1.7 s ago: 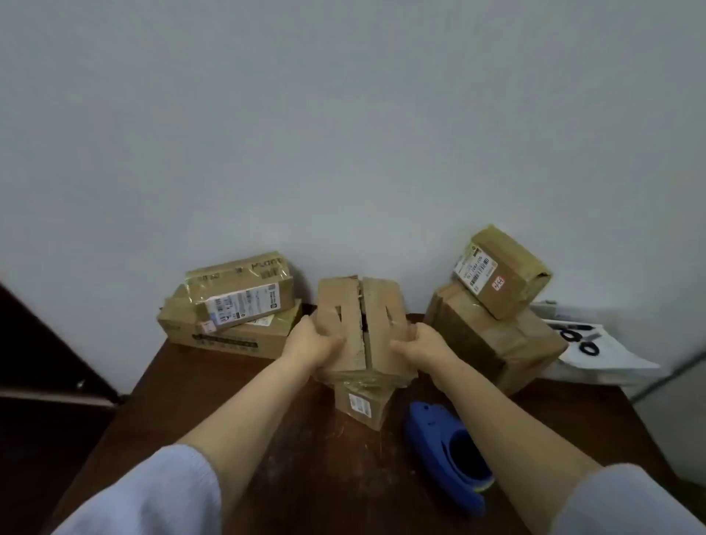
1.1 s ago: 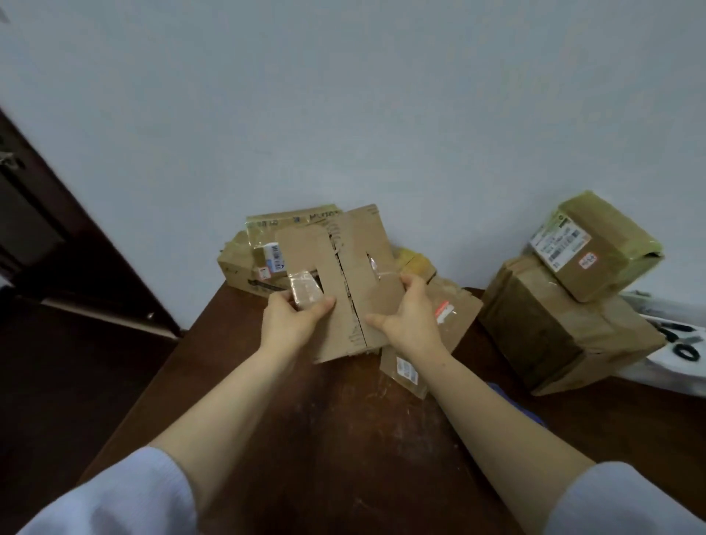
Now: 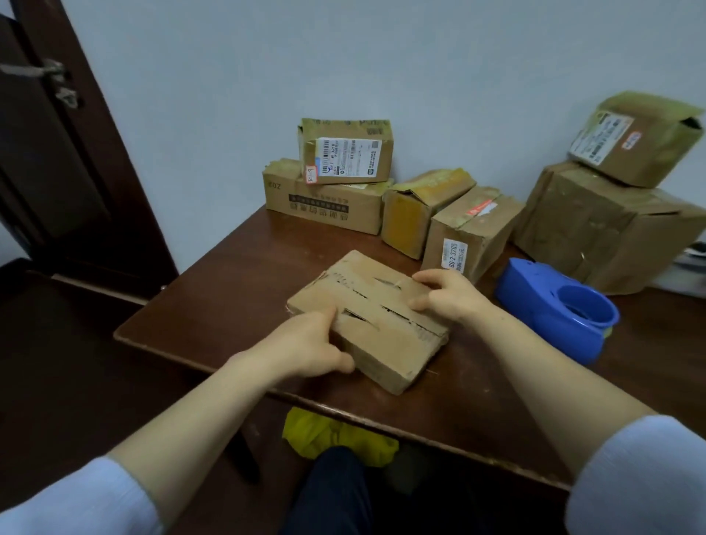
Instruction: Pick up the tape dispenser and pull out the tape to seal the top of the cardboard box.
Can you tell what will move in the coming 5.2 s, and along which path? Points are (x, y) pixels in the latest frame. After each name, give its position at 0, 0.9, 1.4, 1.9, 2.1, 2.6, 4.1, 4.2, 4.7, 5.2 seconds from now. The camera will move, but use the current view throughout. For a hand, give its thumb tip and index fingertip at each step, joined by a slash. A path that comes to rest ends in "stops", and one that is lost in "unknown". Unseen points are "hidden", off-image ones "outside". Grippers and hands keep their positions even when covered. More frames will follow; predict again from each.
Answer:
flat brown cardboard box with two slits: (371, 318) (407, 321) (397, 325) stops
blue tape dispenser with tape roll: (556, 308) (566, 308) (545, 305) (555, 303) (579, 279) (526, 281) (477, 275) (489, 272) (511, 289) (498, 282)
left hand: (355, 360)/(339, 314) (398, 360)/(406, 298) (401, 325)/(408, 298) (402, 314)/(401, 283) (473, 281)/(464, 252) (539, 348)/(504, 242) (490, 350)/(450, 273) (486, 336)/(455, 258) (455, 191)/(448, 237) (400, 214)/(398, 226)
right hand: (408, 303)/(408, 274) (505, 286)/(525, 263) (525, 322)/(552, 315) (541, 315)/(571, 308) (601, 272)/(593, 265) (597, 241)/(492, 251) (522, 294)/(469, 282) (550, 301)/(500, 285) (563, 283)/(513, 302) (505, 281)/(501, 295)

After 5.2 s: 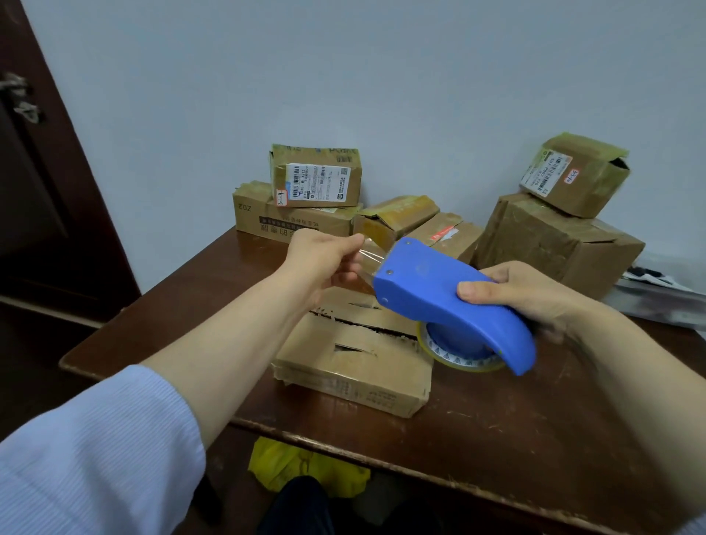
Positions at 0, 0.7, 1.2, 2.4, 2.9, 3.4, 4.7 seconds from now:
flat brown cardboard box with two slits: (357, 349) (357, 349) (357, 349) (357, 349) (357, 349) (357, 349) (385, 349)
blue tape dispenser with tape roll: (456, 306) (449, 303) (419, 309) (407, 317) (405, 318) (399, 321) (525, 347)
left hand: (364, 239)/(362, 251) (294, 253)/(294, 262) (276, 277)/(280, 296) (295, 316)/(272, 292) (313, 308)/(301, 322) (339, 306)/(332, 283) (386, 403)/(422, 299)
right hand: (455, 306)/(455, 318) (429, 296)/(451, 304) (389, 293)/(420, 302) (375, 302)/(404, 310) (373, 300)/(397, 300) (399, 346)/(370, 283) (523, 365)/(475, 306)

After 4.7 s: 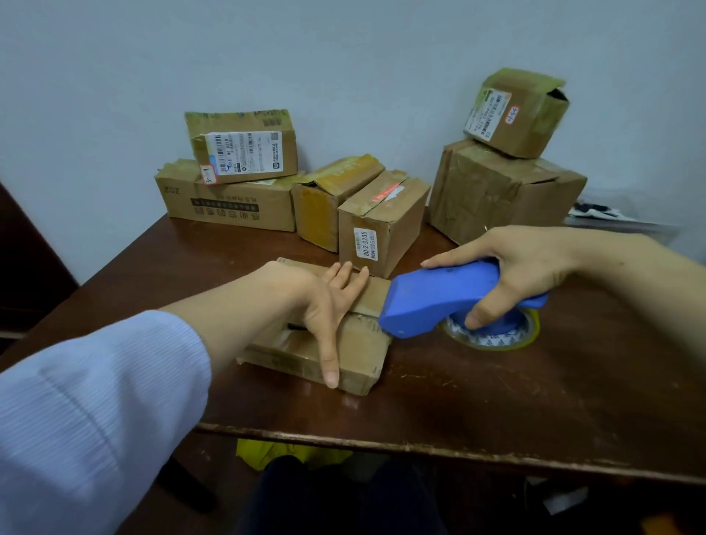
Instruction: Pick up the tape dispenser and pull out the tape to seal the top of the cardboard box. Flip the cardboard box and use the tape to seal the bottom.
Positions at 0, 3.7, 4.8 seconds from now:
flat brown cardboard box with two slits: (320, 325) (256, 307) (273, 314)
blue tape dispenser with tape roll: (463, 301) (426, 269) (427, 301)
left hand: (333, 379)/(367, 265) (343, 307)/(326, 254) (279, 288)/(195, 275)
right hand: (461, 321)/(413, 266) (382, 283)/(410, 275) (275, 283)/(338, 278)

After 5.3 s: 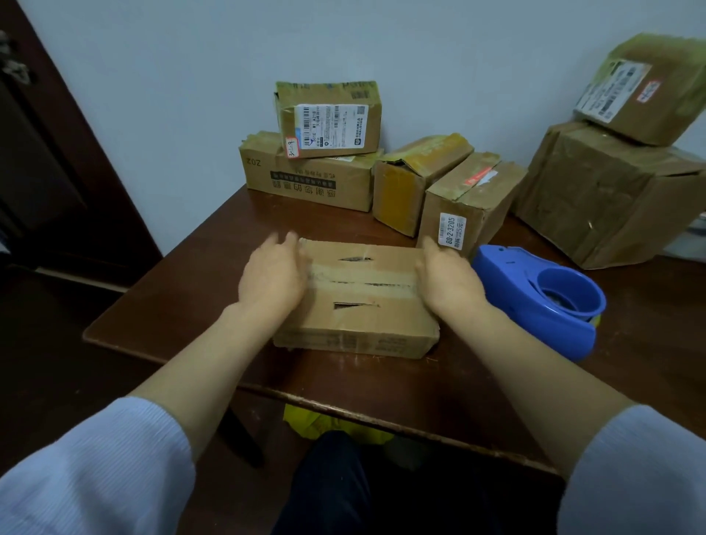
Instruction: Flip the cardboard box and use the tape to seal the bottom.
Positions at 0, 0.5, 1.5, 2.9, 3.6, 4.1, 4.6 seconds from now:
flat brown cardboard box with two slits: (359, 296) (365, 299) (370, 302) (366, 255) (379, 304) (363, 332) (358, 339)
blue tape dispenser with tape roll: (538, 300) (538, 300) (538, 300) (538, 300) (538, 300) (535, 298) (555, 292)
left hand: (305, 245)/(295, 231) (322, 286)/(312, 251) (306, 263)/(308, 275) (308, 245)/(277, 206) (311, 250)/(270, 238) (418, 367)/(398, 274) (427, 235)/(428, 238)
right hand: (415, 263)/(419, 247) (405, 289)/(405, 292) (416, 269)/(423, 265) (422, 239)/(432, 225) (445, 256)/(433, 269) (508, 318)/(556, 316) (560, 339)/(547, 308)

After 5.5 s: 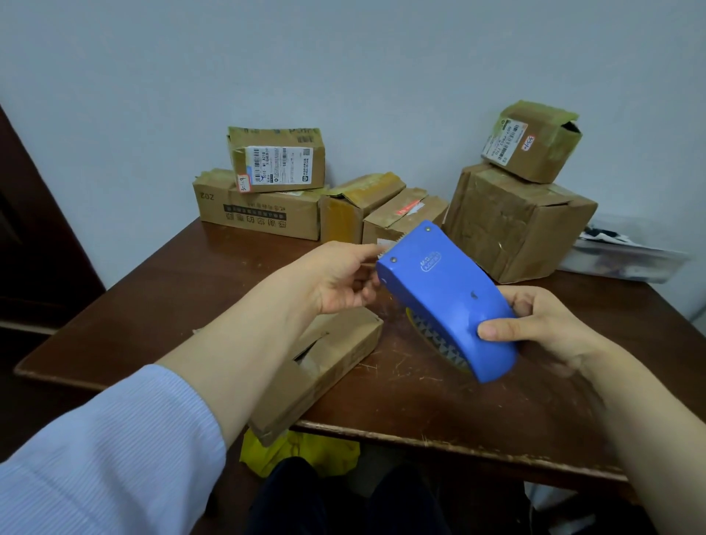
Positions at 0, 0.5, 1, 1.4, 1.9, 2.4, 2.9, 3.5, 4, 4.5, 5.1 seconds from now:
flat brown cardboard box with two slits: (307, 359) (307, 359) (307, 359) (307, 359) (307, 359) (307, 359) (307, 359) (299, 349) (295, 334) (277, 326) (257, 309)
blue tape dispenser with tape roll: (447, 301) (450, 299) (436, 296) (436, 319) (430, 317) (428, 321) (429, 331) (422, 335) (475, 375) (429, 328) (364, 283)
left hand: (392, 249)/(392, 262) (384, 266)/(390, 263) (345, 236)/(344, 237) (312, 241)/(310, 241) (311, 256)/(310, 257) (313, 260)/(309, 260) (308, 252)/(302, 230) (363, 357)/(326, 270) (355, 342)/(328, 261) (335, 320)/(297, 251) (315, 286)/(269, 243)
right hand: (501, 357)/(456, 318) (502, 337)/(455, 306) (438, 317)/(441, 310) (435, 313)/(436, 324) (428, 305)/(430, 320) (424, 315)/(426, 328) (428, 327)/(427, 340) (406, 344)/(402, 288) (468, 408)/(436, 319) (395, 342)/(382, 296) (335, 296)/(333, 278)

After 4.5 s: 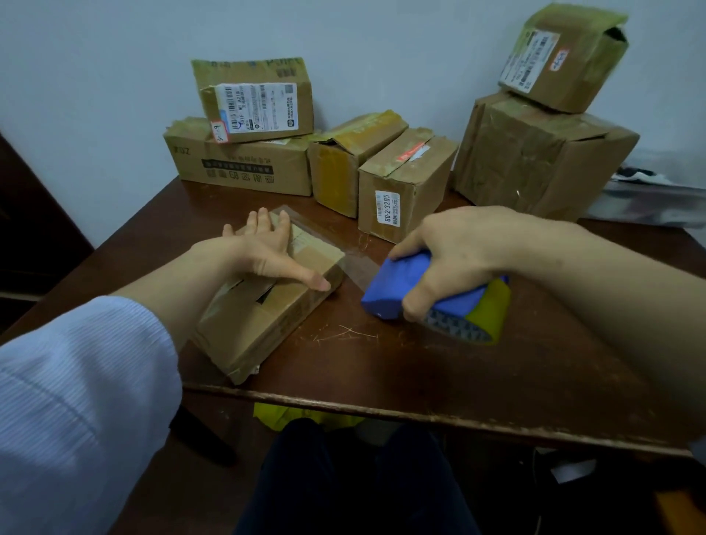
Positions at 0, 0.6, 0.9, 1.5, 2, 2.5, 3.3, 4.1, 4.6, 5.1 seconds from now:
flat brown cardboard box with two slits: (265, 296) (243, 278) (224, 271) (211, 243) (259, 296) (278, 323) (272, 323) (273, 326) (277, 329) (282, 326)
blue tape dispenser with tape roll: (436, 296) (361, 245) (343, 230) (340, 210) (437, 260) (445, 270) stops
left hand: (329, 287)/(285, 210) (305, 250)/(254, 202) (287, 238)/(246, 201) (262, 200)/(263, 222) (324, 259)/(261, 214) (267, 236)/(259, 228) (277, 244)/(251, 238) (288, 249)/(291, 241) (292, 240)/(292, 241) (255, 232)/(262, 234)
right hand: (396, 314)/(381, 258) (326, 262)/(325, 240) (299, 250)/(309, 228) (299, 231)/(314, 195) (416, 295)/(440, 229) (344, 251)/(336, 269) (321, 256)/(341, 278) (306, 245)/(308, 239) (302, 241)/(312, 243) (322, 237)/(317, 242)

